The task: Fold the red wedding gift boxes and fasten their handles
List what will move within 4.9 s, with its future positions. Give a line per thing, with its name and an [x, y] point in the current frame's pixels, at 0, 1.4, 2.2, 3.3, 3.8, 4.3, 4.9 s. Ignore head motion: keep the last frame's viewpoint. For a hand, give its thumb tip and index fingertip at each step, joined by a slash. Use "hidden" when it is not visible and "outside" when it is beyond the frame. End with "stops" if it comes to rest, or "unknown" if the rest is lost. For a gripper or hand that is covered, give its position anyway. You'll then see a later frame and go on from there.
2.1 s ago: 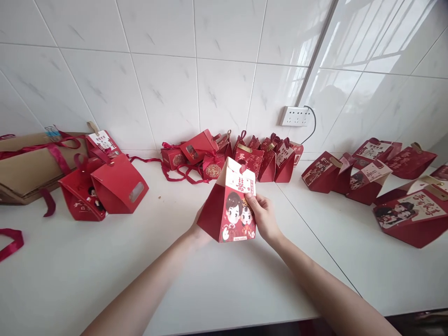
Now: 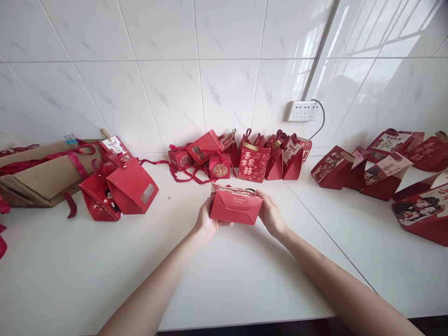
red gift box with white flap, cartoon couple and red ribbon: [235, 204] [236, 204] [229, 193] [145, 171] [120, 194] [77, 233] [77, 233]
left hand: [219, 197]/[228, 198] [214, 188]/[215, 189] [221, 189]/[219, 190] [146, 183]/[123, 180] unknown
right hand: [255, 189]/[245, 199] [250, 190]/[236, 190] [250, 198]/[249, 185] [240, 212]/[237, 212] [235, 221]/[230, 220] [236, 214]/[231, 217] [317, 178]/[343, 176]

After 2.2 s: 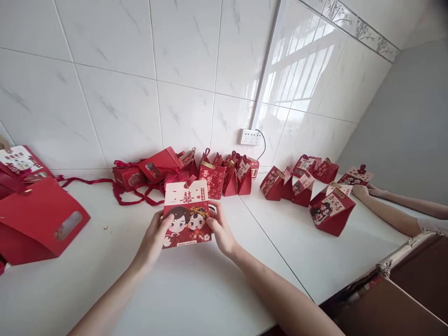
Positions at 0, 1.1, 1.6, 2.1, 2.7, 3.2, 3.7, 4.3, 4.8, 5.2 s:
red gift box with white flap, cartoon couple and red ribbon: [187, 214] [73, 195] [16, 232] outside stops
red gift box with traditional couple picture and gold handle: [273, 184] [273, 184] [273, 184] [273, 184] [274, 183] [277, 182] [175, 232] [187, 252] [188, 257] [191, 261]
left hand: [176, 211]/[174, 212] [63, 214]/[21, 213] unknown
right hand: [205, 218]/[205, 204] [197, 234]/[194, 234] [192, 245]/[187, 245] [194, 237]/[188, 241] [265, 193]/[282, 190] [266, 192]/[281, 188] [187, 247]/[186, 223] [211, 222]/[206, 224] [216, 219]/[209, 228] [211, 225]/[207, 231]

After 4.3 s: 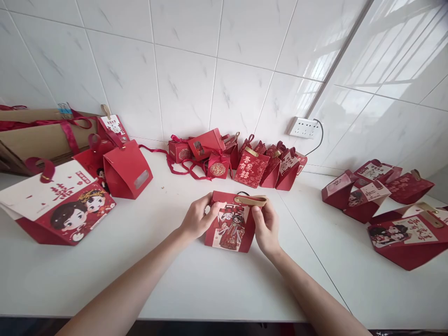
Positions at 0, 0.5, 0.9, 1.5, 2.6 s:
red gift box with traditional couple picture and gold handle: [232, 223] [235, 227] [238, 231] [239, 237] [237, 238]
left hand: [219, 203]/[218, 210] [222, 207]/[221, 214] [226, 211]/[224, 218] [227, 218]/[237, 216] [224, 217]/[247, 211]
right hand: [255, 204]/[247, 205] [262, 203]/[253, 209] [256, 207]/[251, 211] [246, 213]/[247, 214] [248, 218]/[243, 216]

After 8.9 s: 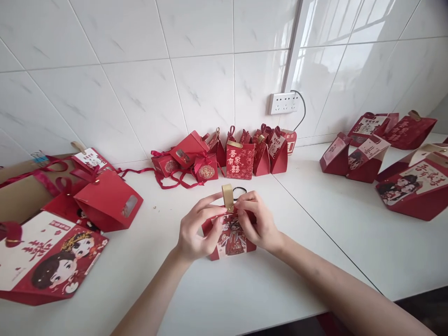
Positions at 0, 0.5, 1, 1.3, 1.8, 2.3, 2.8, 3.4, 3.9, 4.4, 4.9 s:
left hand: [219, 216]/[227, 211] [223, 214]/[233, 207] [223, 212]/[233, 204] [224, 212]/[233, 205] [224, 212]/[231, 205] [223, 212]/[231, 206] [223, 212]/[231, 208] [221, 212]/[230, 207] [222, 212]/[230, 208] [223, 212]/[206, 200] [214, 215]/[211, 201]
right hand: [241, 210]/[233, 209] [240, 212]/[231, 212] [240, 210]/[235, 214] [241, 210]/[235, 215] [236, 209]/[233, 207] [235, 207]/[234, 209] [231, 210]/[236, 210] [235, 208]/[236, 210] [236, 207]/[235, 210] [233, 209]/[237, 212] [240, 211]/[233, 208]

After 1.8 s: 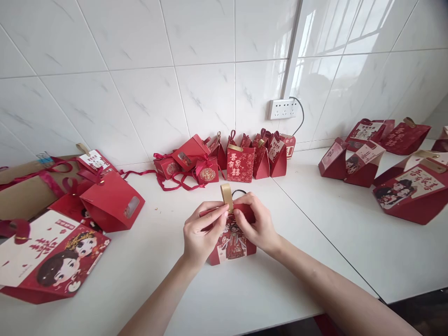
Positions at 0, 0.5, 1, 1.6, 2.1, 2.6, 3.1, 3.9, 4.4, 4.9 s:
red gift box with traditional couple picture and gold handle: [232, 238] [232, 237] [232, 238] [232, 239] [232, 237] [230, 237] [230, 234] [236, 189] [237, 187] [251, 197]
left hand: [225, 211]/[233, 204] [225, 211]/[232, 205] [225, 211]/[232, 207] [223, 211]/[232, 206] [224, 211]/[232, 207] [225, 211]/[208, 199] [216, 214]/[213, 201] [198, 193]/[205, 187] [229, 211]/[215, 191] [240, 225]/[225, 198]
right hand: [237, 208]/[234, 206] [236, 207]/[236, 209] [232, 209]/[237, 209] [236, 207]/[237, 210] [237, 207]/[236, 209] [234, 208]/[238, 211] [241, 210]/[235, 207] [251, 182]/[242, 189] [251, 190]/[244, 186] [257, 188]/[246, 195]

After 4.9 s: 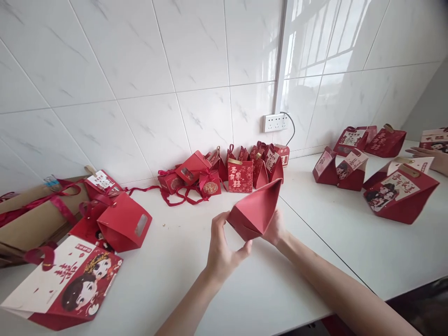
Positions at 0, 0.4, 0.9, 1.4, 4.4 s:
red gift box with traditional couple picture and gold handle: [255, 211] [240, 209] [243, 207] [357, 207] hidden
red gift box with dark-haired couple, calligraphy and gold handle: [399, 194] [399, 194] [399, 194] [399, 194] [383, 194]
left hand: [247, 239]/[232, 215] [218, 209]/[224, 213] [229, 218]/[218, 207] [244, 239]/[243, 227] [255, 239]/[259, 223]
right hand: [260, 202]/[250, 210] [250, 201]/[246, 205] [264, 201]/[261, 213] [384, 214]/[392, 230] [377, 166]/[392, 175]

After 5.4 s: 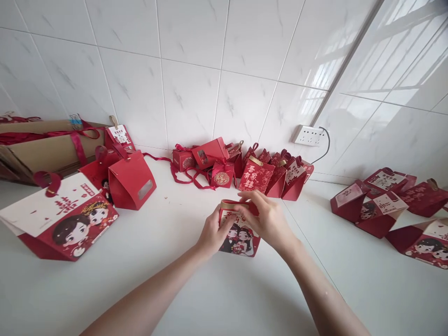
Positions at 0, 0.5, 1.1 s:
red gift box with dark-haired couple, calligraphy and gold handle: [239, 231] [245, 233] [244, 248]
left hand: [234, 213]/[235, 208] [239, 217]/[239, 213] [248, 228]/[248, 224]
right hand: [239, 203]/[238, 203] [249, 202]/[248, 208] [253, 214]/[256, 223]

